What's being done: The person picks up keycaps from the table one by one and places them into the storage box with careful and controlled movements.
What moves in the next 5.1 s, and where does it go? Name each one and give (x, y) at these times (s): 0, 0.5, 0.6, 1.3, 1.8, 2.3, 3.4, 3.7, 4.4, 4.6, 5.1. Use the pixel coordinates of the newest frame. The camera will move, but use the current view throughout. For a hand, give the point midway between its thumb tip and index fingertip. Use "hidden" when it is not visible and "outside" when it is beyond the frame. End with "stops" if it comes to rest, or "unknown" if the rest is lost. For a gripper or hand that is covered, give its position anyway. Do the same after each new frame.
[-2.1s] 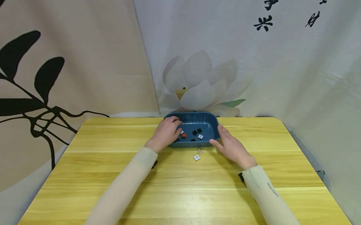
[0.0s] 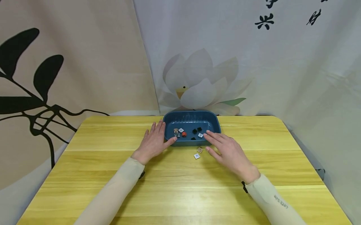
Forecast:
white keycap with dark marking: (196, 156) (196, 156) (196, 156) hidden hidden (198, 161) (204, 143) (206, 137) (204, 129) stops
right hand: (202, 143) (190, 155) (190, 156) (189, 161) (192, 162) (194, 161) (199, 145) (199, 139) (198, 130) stops

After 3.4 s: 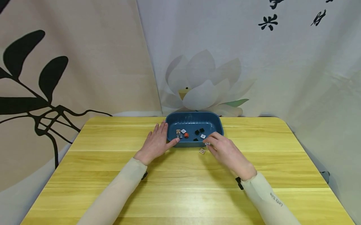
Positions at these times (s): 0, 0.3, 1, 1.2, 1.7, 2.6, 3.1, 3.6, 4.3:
white keycap with dark marking: (207, 144) (209, 138) (207, 130) stops
right hand: (201, 146) (202, 140) (201, 131) (200, 131) (198, 130) (199, 131) (198, 128) (197, 129) (200, 146)

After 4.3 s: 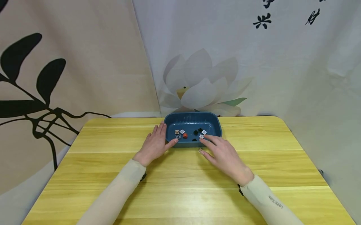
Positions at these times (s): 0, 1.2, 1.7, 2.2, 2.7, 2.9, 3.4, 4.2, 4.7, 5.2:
tan patterned keycap: (201, 151) hidden hidden hidden hidden (203, 149) (199, 135) hidden hidden (193, 135)
right hand: (197, 146) (195, 158) (199, 157) (202, 159) (200, 156) (198, 150) (194, 134) (188, 131) (188, 133) (191, 127)

